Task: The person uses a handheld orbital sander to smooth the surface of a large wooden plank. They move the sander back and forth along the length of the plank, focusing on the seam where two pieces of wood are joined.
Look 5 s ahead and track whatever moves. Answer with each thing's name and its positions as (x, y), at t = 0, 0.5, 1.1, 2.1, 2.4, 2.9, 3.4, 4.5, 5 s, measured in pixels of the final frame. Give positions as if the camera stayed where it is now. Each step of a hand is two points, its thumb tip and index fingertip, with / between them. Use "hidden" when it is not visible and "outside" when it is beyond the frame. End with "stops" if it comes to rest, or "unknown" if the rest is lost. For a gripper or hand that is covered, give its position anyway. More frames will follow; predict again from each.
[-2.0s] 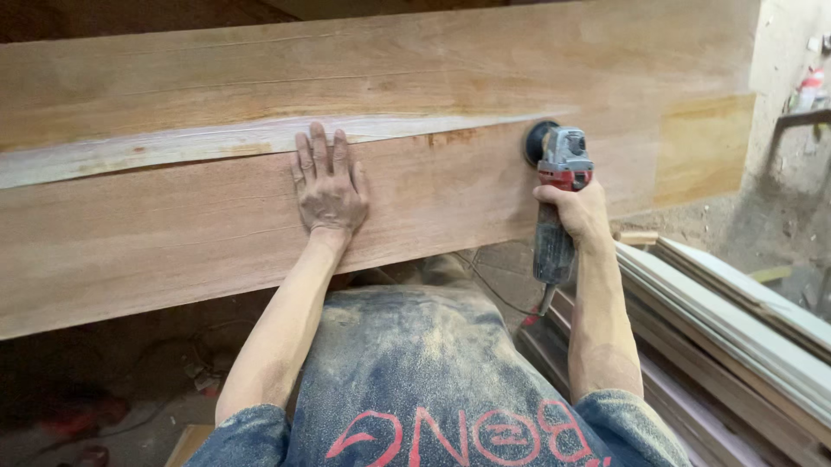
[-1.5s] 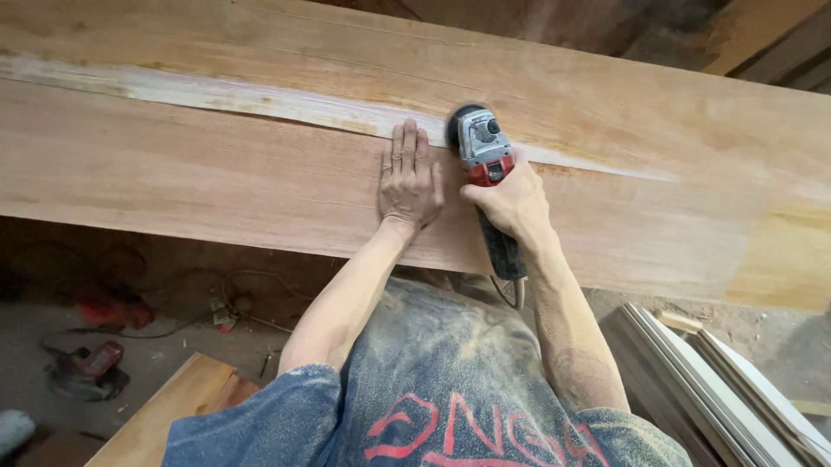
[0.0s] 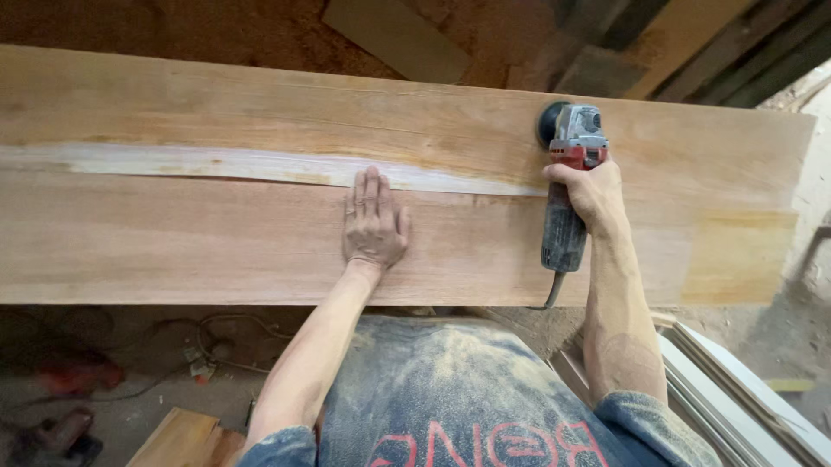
grey and red corded sander: (573, 174) (381, 146) (647, 156) (380, 117) (543, 122) (734, 165) (549, 212) (577, 279) (648, 345)
left hand: (404, 212)/(380, 175) (396, 208)/(369, 175) (404, 214)/(380, 176) (403, 202)/(386, 171) (404, 197)/(390, 163) (405, 201)/(393, 166) (412, 201)/(400, 166) (416, 210)/(394, 164) (421, 214)/(398, 168)
right hand: (548, 170)/(561, 159) (359, 157)/(391, 116) (625, 151)/(636, 141) (361, 126)/(393, 84) (526, 124)/(553, 98) (715, 154)/(723, 150) (533, 219)/(559, 193) (561, 286)/(583, 266) (631, 338)/(646, 325)

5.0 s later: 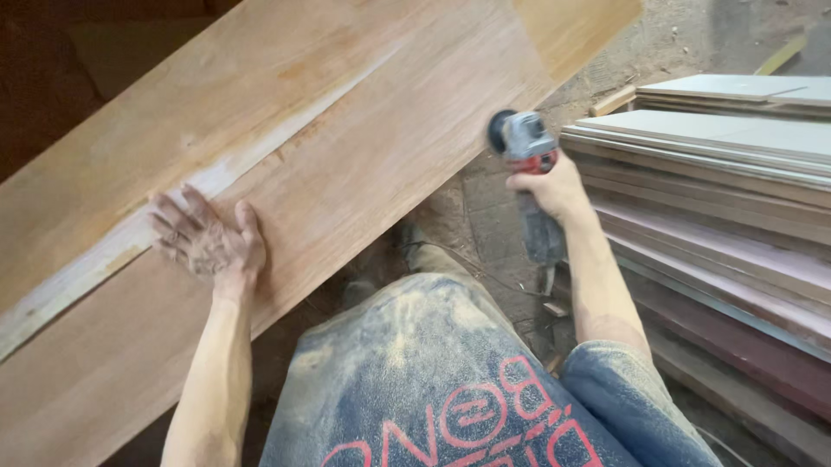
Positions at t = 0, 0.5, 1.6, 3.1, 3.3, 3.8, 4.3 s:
grey and red corded sander: (534, 176) (439, 253) (578, 133) (533, 75) (542, 60) (529, 45) (521, 13)
left hand: (248, 209)/(182, 186) (263, 201)/(189, 182) (323, 206)/(278, 166) (373, 154)/(335, 100) (376, 154)/(341, 103) stops
right hand: (511, 183)/(526, 158) (424, 273)/(438, 225) (554, 136)/(565, 124) (511, 81)/(529, 57) (518, 64)/(534, 41) (510, 54)/(530, 20) (501, 24)/outside

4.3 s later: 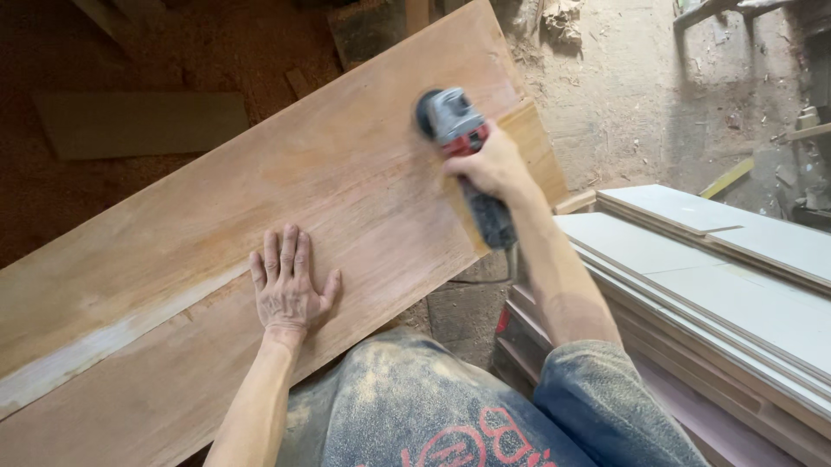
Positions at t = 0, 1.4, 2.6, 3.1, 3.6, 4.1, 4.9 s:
grey and red corded sander: (467, 157) (450, 264) (461, 292) (401, 355) (485, 284) (351, 342) (417, 272)
left hand: (335, 275)/(300, 232) (343, 261)/(306, 232) (230, 324)/(176, 300) (231, 323)/(178, 299) (221, 333)/(171, 309) (193, 349)/(143, 331) (204, 356)/(145, 338)
right hand: (447, 169)/(470, 133) (424, 275)/(434, 244) (437, 304)/(450, 277) (383, 380)/(400, 326) (455, 283)/(466, 258) (328, 367)/(351, 313) (393, 285)/(406, 259)

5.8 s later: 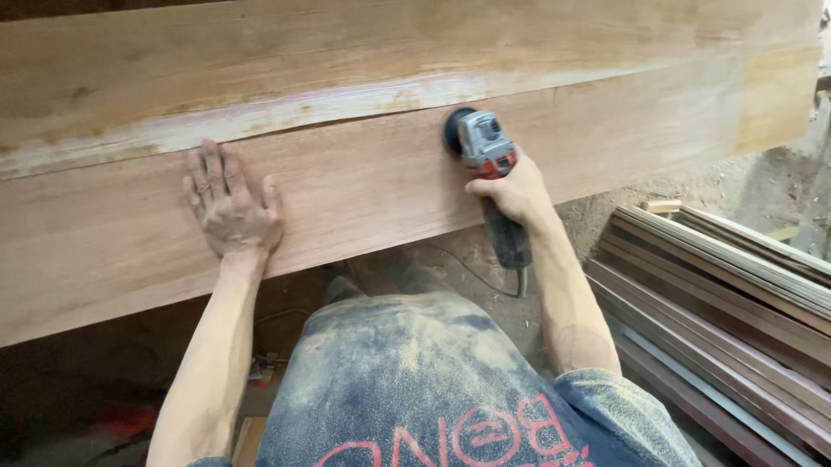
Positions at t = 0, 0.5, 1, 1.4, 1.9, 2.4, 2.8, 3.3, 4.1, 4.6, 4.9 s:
grey and red corded sander: (495, 179) (583, 165) (394, 250) (509, 218) (376, 212) (572, 187) (455, 185) (311, 197) (413, 155) (269, 165) (362, 147)
left hand: (270, 182)/(224, 144) (274, 180)/(231, 143) (288, 155)/(238, 114) (293, 168)/(249, 119) (297, 166)/(268, 122) (326, 184)/(290, 134) (280, 187)/(236, 147) (224, 169)/(184, 139) (257, 171)/(218, 137) (243, 165)/(203, 137) (288, 179)/(250, 130)
right hand: (472, 188)/(492, 157) (565, 162)/(571, 156) (379, 274)/(397, 220) (488, 218)/(513, 206) (358, 232)/(389, 197) (555, 178)/(576, 166) (429, 187)/(461, 160) (283, 211)/(322, 163) (387, 155)/(402, 141) (238, 179)/(276, 139) (334, 156)/(363, 124)

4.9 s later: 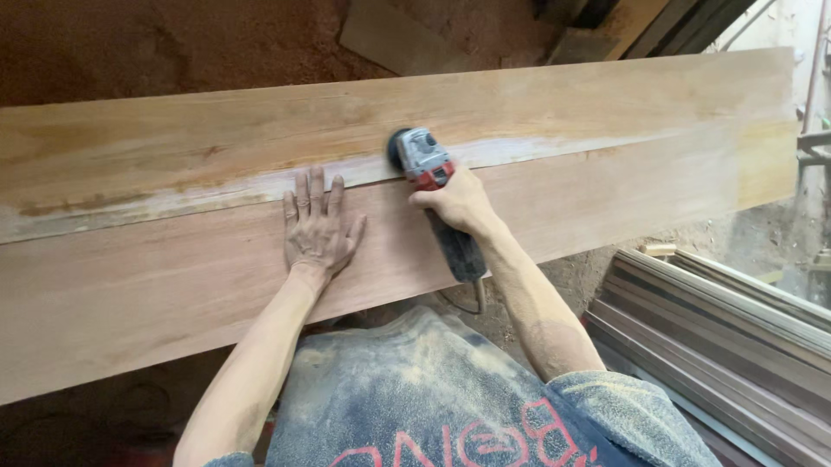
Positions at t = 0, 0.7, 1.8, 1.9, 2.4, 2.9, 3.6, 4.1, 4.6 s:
grey and red corded sander: (438, 193) (520, 186) (580, 180) (536, 178) (363, 188) (357, 174) (472, 151) (303, 136) (514, 124)
left hand: (360, 219)/(333, 175) (361, 214)/(338, 174) (364, 212)/(329, 163) (360, 215)/(322, 169) (250, 191)/(209, 163) (319, 221)/(286, 166) (327, 223)/(280, 169) (307, 209)/(254, 167) (309, 215)/(276, 165)
right hand: (415, 200)/(437, 173) (501, 188)/(515, 175) (561, 175)/(567, 172) (515, 175)/(526, 162) (338, 199)/(359, 172) (337, 184)/(365, 151) (446, 151)/(454, 131) (278, 153)/(306, 113) (492, 125)/(503, 111)

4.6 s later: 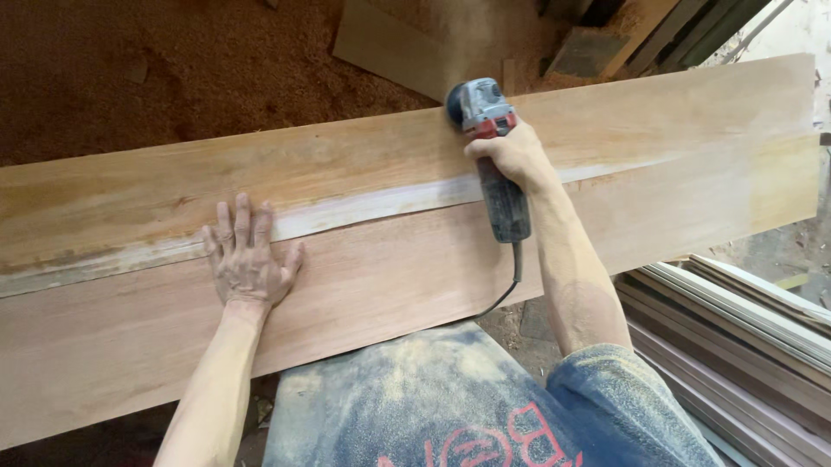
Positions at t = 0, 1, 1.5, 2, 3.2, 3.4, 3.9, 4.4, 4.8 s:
grey and red corded sander: (493, 148) (279, 184) (404, 161) (612, 145) (293, 285) (292, 294) (435, 253) (261, 267) (399, 221)
left hand: (300, 248)/(265, 203) (297, 245)/(255, 204) (367, 231)/(334, 181) (373, 240)/(343, 194) (211, 270)/(181, 241) (213, 274)/(169, 242) (236, 261)/(175, 224) (212, 257)/(166, 227) (227, 262)/(169, 230)
right hand: (472, 151)/(482, 136) (255, 198)/(290, 158) (382, 169)/(407, 145) (593, 140)/(599, 140) (271, 306)/(309, 244) (269, 310)/(311, 251) (412, 249)/(429, 238) (236, 283)/(270, 242) (375, 223)/(393, 199)

